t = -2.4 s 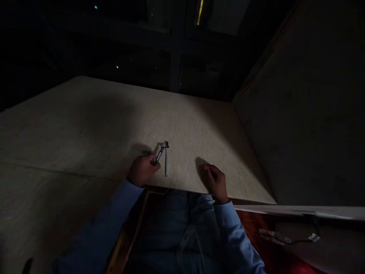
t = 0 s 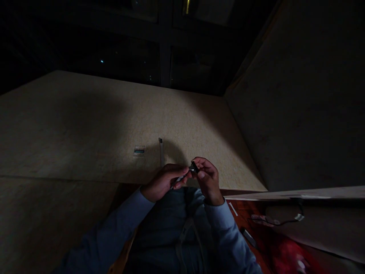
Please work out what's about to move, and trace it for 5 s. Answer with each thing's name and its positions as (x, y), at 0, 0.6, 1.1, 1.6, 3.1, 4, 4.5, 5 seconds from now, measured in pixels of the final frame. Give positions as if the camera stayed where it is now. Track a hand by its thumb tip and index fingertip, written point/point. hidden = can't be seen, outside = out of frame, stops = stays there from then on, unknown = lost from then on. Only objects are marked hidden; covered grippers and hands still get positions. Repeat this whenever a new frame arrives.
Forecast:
silver razor handle: (180, 179) (176, 171) (194, 162) (226, 158) (232, 155) (231, 158) stops
razor blade cartridge: (194, 168) (213, 162) (225, 162) (242, 162) (237, 160) hidden hidden (168, 143)
left hand: (189, 169)/(188, 179) (182, 162)/(184, 169) (202, 150)/(199, 153) (231, 152)/(228, 154) (234, 151)/(231, 154) (208, 163)/(216, 157) (179, 158)/(187, 153) (173, 145)/(173, 144)
right hand: (197, 172)/(193, 163) (215, 165)/(210, 159) (228, 163)/(223, 160) (243, 164)/(241, 162) (237, 163)/(237, 161) (212, 162)/(211, 159) (181, 157)/(181, 156) (173, 157)/(178, 151)

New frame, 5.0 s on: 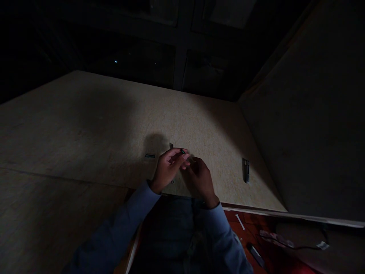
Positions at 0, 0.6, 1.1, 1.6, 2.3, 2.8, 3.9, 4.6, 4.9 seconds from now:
razor blade cartridge: (182, 151) (176, 148) (187, 160) (194, 167) (197, 166) (199, 170) hidden (190, 166) (189, 166)
white toothbrush: (172, 147) hidden hidden (212, 165) (211, 169) (209, 172) (207, 175) stops
left hand: (189, 155)/(187, 153) (178, 146)/(173, 142) (188, 154)/(185, 156) (194, 163)/(192, 163) (194, 161)/(200, 171) (196, 168)/(200, 172) unknown
right hand: (185, 165)/(190, 159) (173, 168)/(174, 163) (196, 171)/(193, 168) (201, 169)/(204, 165) (203, 170)/(198, 170) (203, 173)/(198, 168) (205, 177)/(203, 185) stops

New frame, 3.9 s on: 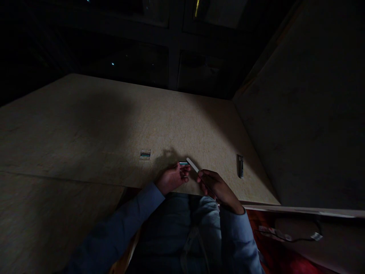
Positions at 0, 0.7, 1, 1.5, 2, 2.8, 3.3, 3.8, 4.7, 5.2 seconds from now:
white toothbrush: (197, 170) (198, 169) (196, 169) (195, 170) (190, 174) (192, 171) stops
right hand: (198, 173)/(197, 181) (199, 173)/(197, 182) (198, 174)/(196, 183) (197, 175)/(196, 184) (192, 177)/(194, 187) (195, 175)/(194, 184) (198, 175)/(197, 184) (190, 179)/(190, 185) (193, 177)/(195, 184) (190, 179)/(193, 187)

